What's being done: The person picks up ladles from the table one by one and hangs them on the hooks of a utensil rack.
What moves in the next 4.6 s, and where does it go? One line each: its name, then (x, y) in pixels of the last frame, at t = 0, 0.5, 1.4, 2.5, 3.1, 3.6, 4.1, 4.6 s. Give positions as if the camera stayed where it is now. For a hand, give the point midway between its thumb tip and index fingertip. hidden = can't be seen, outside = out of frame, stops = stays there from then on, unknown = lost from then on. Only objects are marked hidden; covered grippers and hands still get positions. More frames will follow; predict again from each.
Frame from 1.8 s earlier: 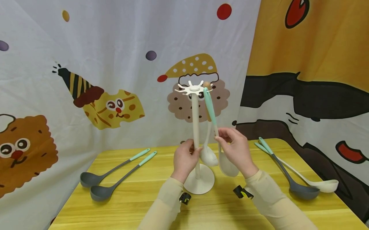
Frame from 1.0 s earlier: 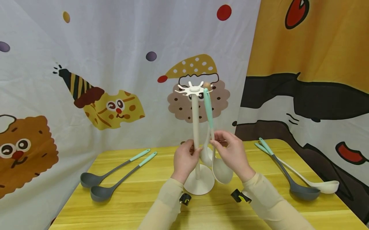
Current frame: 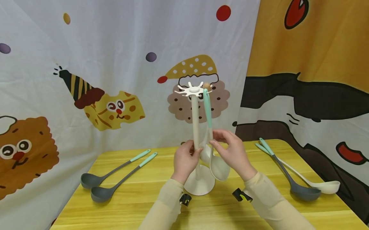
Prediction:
right hand: (212, 138) (215, 138) (221, 142) (232, 149) (240, 150) (248, 152) (258, 152) (266, 155)

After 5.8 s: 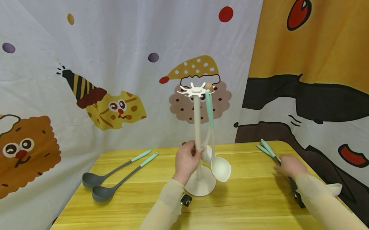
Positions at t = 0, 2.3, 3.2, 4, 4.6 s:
dark gray ladle with mint handle: (281, 165) hidden (269, 159) (263, 152) (259, 145)

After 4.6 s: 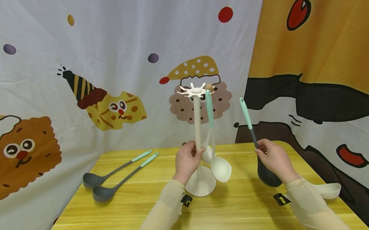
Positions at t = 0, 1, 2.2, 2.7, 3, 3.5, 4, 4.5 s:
dark gray ladle with mint handle: (257, 144) (248, 135) (232, 135) (225, 137) (223, 139) (220, 141) (218, 143) (216, 145)
right hand: (258, 149) (250, 143) (234, 146) (227, 149) (225, 150) (222, 152) (219, 154) (216, 155)

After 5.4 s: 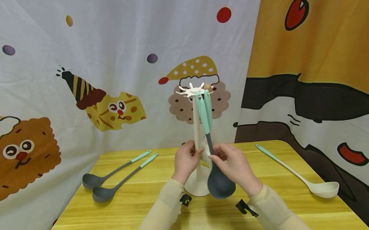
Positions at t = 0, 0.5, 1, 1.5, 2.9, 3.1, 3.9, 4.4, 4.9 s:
dark gray ladle with mint handle: (210, 146) (208, 145) (210, 127) stops
right hand: (212, 156) (213, 155) (226, 150) (244, 150) (267, 155) (269, 154) (278, 156) (281, 159) (281, 160)

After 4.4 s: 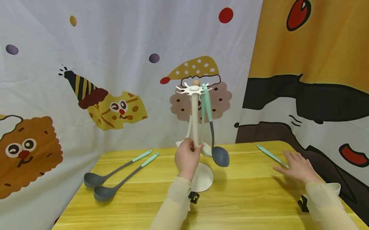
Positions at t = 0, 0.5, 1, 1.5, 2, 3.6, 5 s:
white ladle with mint handle: (286, 165) (286, 165) (286, 165) (288, 168) (289, 169) (281, 165) (261, 146)
right hand: (282, 160) (282, 160) (283, 163) (285, 167) (290, 174) (281, 166) (263, 147)

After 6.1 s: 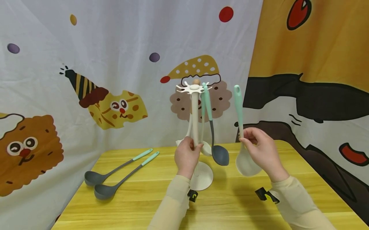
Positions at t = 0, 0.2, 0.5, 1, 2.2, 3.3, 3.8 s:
white ladle with mint handle: (242, 132) (236, 132) (230, 133) (221, 136) (210, 139) (202, 137) (202, 137)
right hand: (243, 138) (239, 139) (232, 140) (223, 142) (210, 142) (212, 136) (217, 123)

